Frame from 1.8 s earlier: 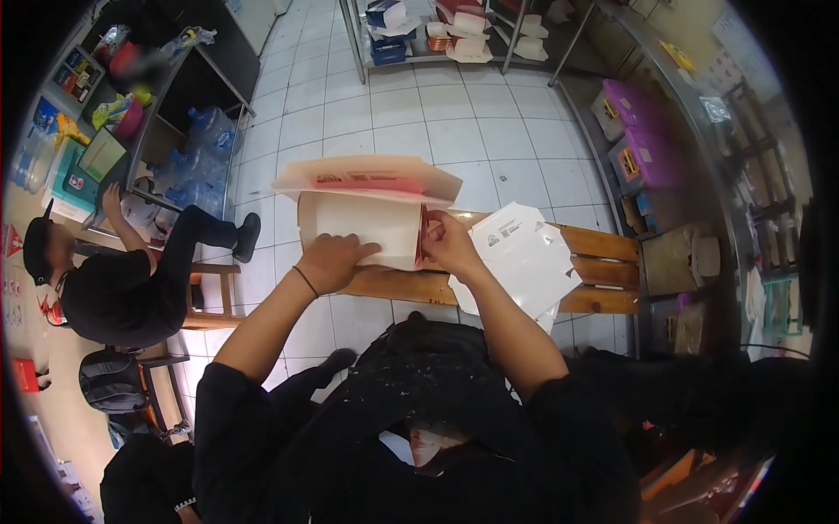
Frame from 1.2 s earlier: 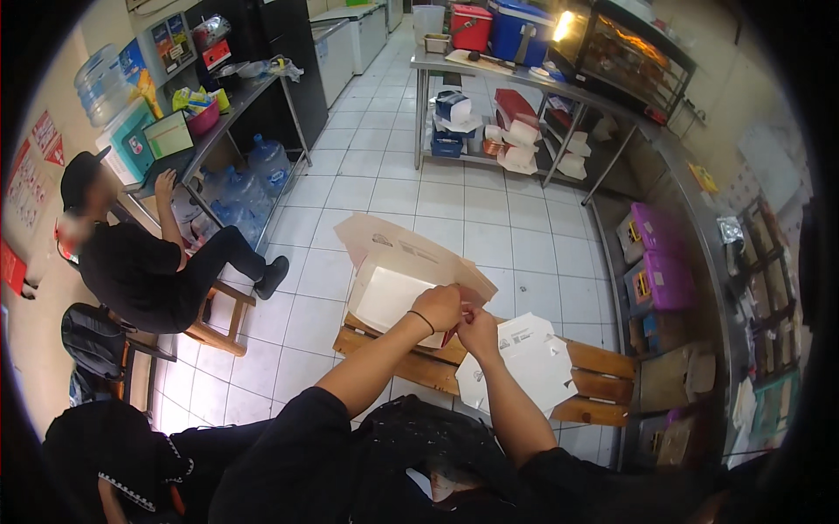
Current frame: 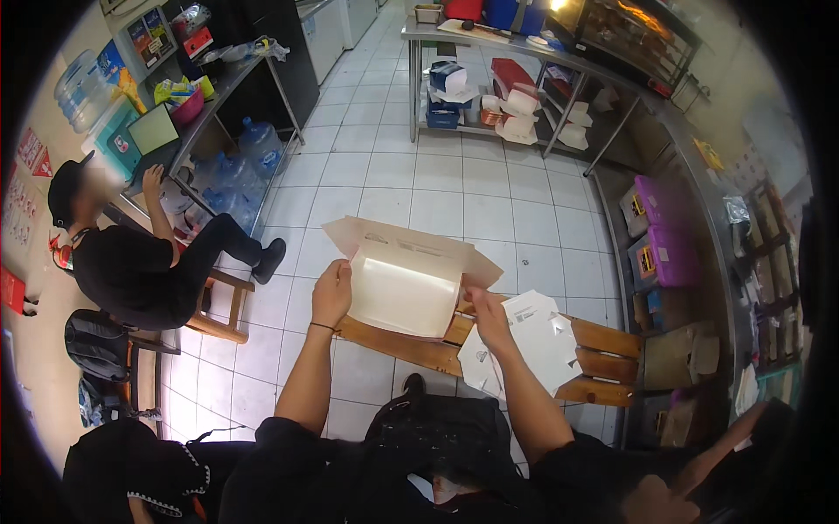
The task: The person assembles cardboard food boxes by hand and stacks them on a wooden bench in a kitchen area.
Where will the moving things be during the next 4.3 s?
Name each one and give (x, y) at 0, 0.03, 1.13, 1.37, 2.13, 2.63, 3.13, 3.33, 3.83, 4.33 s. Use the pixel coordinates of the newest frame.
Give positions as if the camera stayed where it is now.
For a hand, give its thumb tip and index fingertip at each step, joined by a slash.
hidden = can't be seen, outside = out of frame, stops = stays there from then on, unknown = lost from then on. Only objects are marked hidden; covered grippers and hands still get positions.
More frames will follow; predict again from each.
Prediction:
red and white cardboard food box: (530, 345) (530, 345) (531, 354) (531, 352) (566, 371) (572, 417) (567, 403) (570, 407) (563, 414) (561, 425)
left hand: (348, 263)/(348, 262) (346, 264)/(346, 263) (439, 443)/(428, 437) (431, 457)/(421, 448) (541, 393)/(552, 374) (544, 421)/(539, 416) (535, 411)/(530, 414) (542, 402)/(541, 406) (546, 407)/(548, 410) (559, 413)/(559, 404)
right hand: (469, 292)/(468, 291) (474, 302)/(475, 297) (521, 417)/(521, 394) (526, 401)/(523, 390) (577, 409)/(571, 403) (596, 414)/(595, 397) (590, 396)/(593, 386) (592, 396)/(595, 388) (575, 401)/(578, 394) (566, 417)/(564, 414)

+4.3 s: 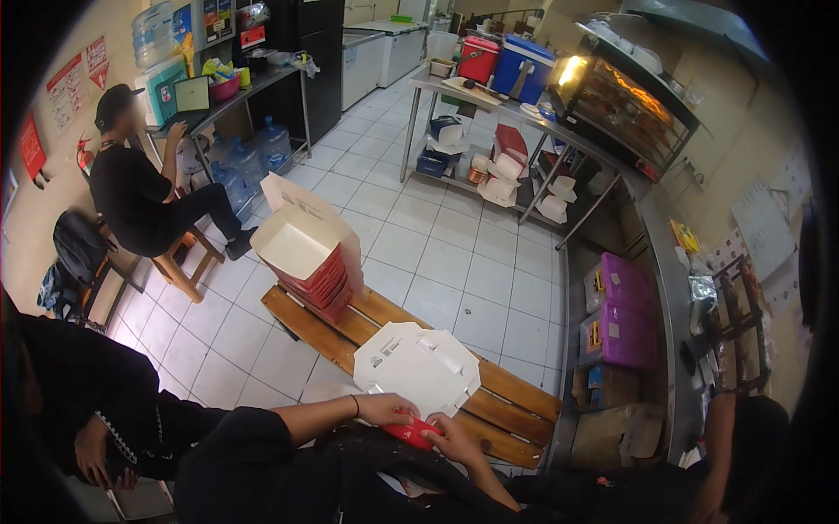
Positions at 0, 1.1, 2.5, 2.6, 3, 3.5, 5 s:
red and white cardboard food box: (413, 431) (427, 443) (386, 479) (382, 479) (411, 490) (428, 494) (436, 457)
left hand: (411, 415)/(417, 410) (429, 426)/(440, 421) (443, 434)/(437, 433) (434, 450)/(434, 454) (442, 457)/(447, 465) (447, 477)/(454, 480) (432, 444)/(423, 438)
right hand: (424, 429)/(425, 427) (435, 444)/(429, 447) (359, 466)/(370, 462) (360, 466)/(367, 460) (396, 480)/(384, 474) (424, 480)/(410, 474) (426, 461)/(442, 467)

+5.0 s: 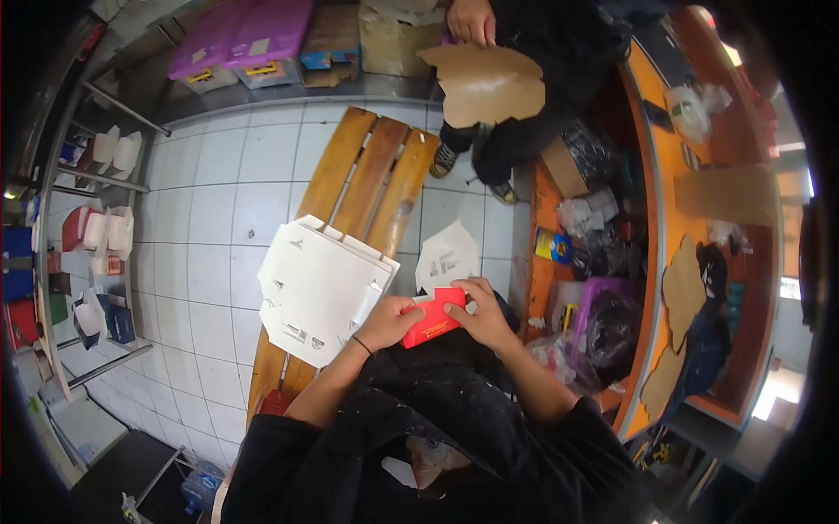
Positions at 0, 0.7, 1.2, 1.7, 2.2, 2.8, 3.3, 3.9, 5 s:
red and white cardboard food box: (439, 296) (411, 312) (405, 256) (349, 219) outside (247, 504) (241, 520) (257, 520) (246, 499)
left hand: (423, 310)/(416, 317) (407, 321)/(400, 329) (399, 295)/(374, 272) (415, 418)/(414, 404) outside (275, 504)/(268, 500) (250, 476)/(245, 467) (228, 460)/(237, 459) (236, 517)/(237, 514)
right hand: (447, 308)/(451, 284) (421, 320)/(418, 297) (432, 288)/(424, 249) (440, 219)/(404, 229) (319, 445)/(296, 425) (269, 457)/(254, 439) (271, 473)/(239, 455) (244, 464)/(237, 457) (342, 333)/(341, 312)

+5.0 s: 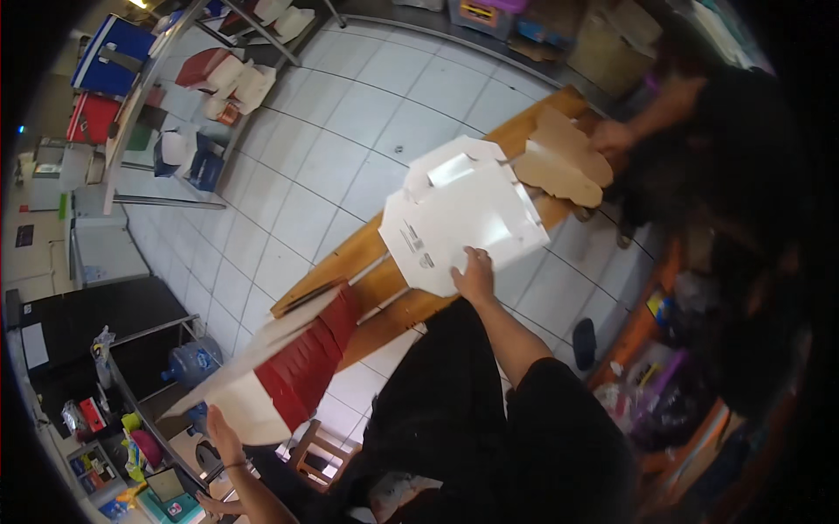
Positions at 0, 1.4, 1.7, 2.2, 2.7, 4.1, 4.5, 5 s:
red and white cardboard food box: (246, 396) (227, 413) stops
red and white cardboard food box: (461, 220) (440, 225) (407, 391) (402, 510) outside (359, 501) (357, 497) (352, 489)
left hand: (210, 407)/(211, 402) (327, 395)/(341, 393) (337, 400)/(347, 389) (397, 484)/(417, 483) (407, 502)/(426, 495) (379, 471)/(391, 465) (380, 466)/(389, 458) (376, 461)/(382, 453)
right hand: (452, 268)/(463, 246) (471, 283)/(470, 268) (438, 414)/(443, 404) (402, 484)/(405, 468) (417, 506)/(412, 485) (375, 486)/(379, 474) (377, 482)/(380, 467) (377, 480)/(378, 465)

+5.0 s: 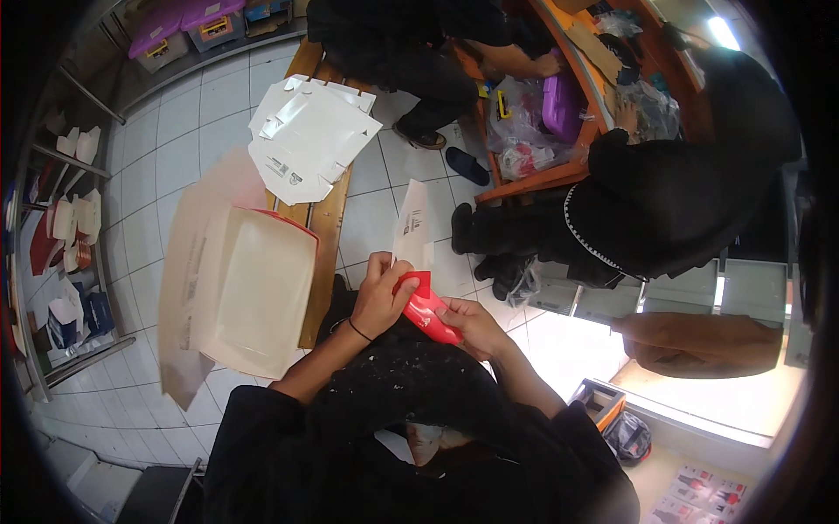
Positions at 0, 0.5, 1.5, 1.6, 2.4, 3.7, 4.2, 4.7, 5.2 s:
red and white cardboard food box: (421, 282) (433, 306) (410, 292) (411, 291) (430, 311) (423, 298) (409, 255) (355, 172) (326, 143)
left hand: (415, 279)/(410, 266) (427, 296)/(431, 286) (401, 308)/(399, 307) (400, 306)/(397, 307) (428, 330)/(418, 326) (406, 297)/(403, 286) (403, 260)/(396, 248) (347, 197)/(347, 202) (344, 164)/(347, 175)
right hand: (440, 308)/(426, 302) (443, 315)/(434, 307) (466, 312)/(458, 306) (463, 319)/(458, 312) (455, 338)/(460, 316) (438, 296)/(437, 300) (407, 273)/(408, 270) (367, 166)/(347, 145) (331, 131)/(320, 128)

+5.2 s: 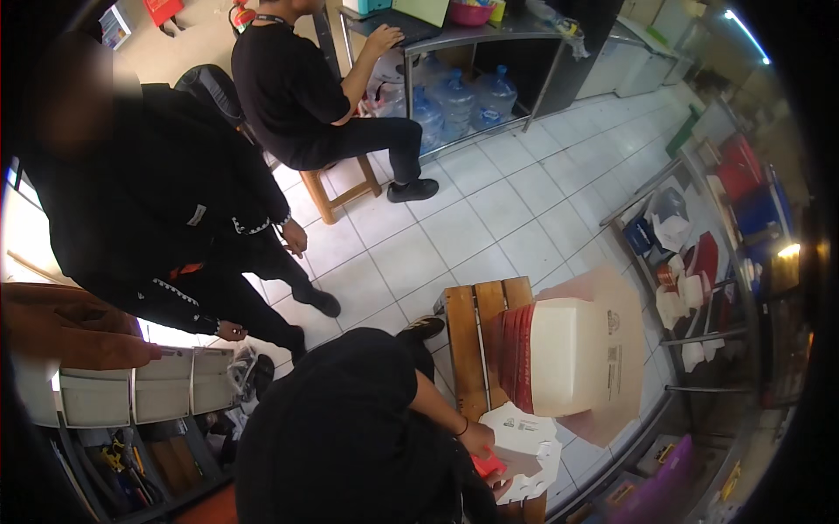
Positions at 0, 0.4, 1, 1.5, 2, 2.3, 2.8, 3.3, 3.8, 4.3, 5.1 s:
red and white cardboard food box: (503, 465) (494, 476) (505, 486) (487, 481) outside (570, 394) (585, 360) (590, 345) (598, 336) (590, 355) (590, 361)
left hand: (487, 458)/(479, 449) (483, 472)/(476, 464) (489, 471)/(480, 466) (476, 483)/(472, 479) outside (519, 411)/(527, 430) (527, 381)/(539, 402) (543, 337)/(545, 337) (547, 326)/(559, 333) (548, 352)/(561, 354) (576, 378)/(573, 376)
right hand: (501, 475)/(509, 472) (480, 489)/(502, 488) (490, 482)/(501, 479) (461, 495)/(486, 481) outside (550, 418)/(578, 426) (564, 381)/(584, 385) (561, 384)/(582, 383) (556, 380)/(578, 380) (553, 379)/(579, 380) (576, 384)/(587, 376)

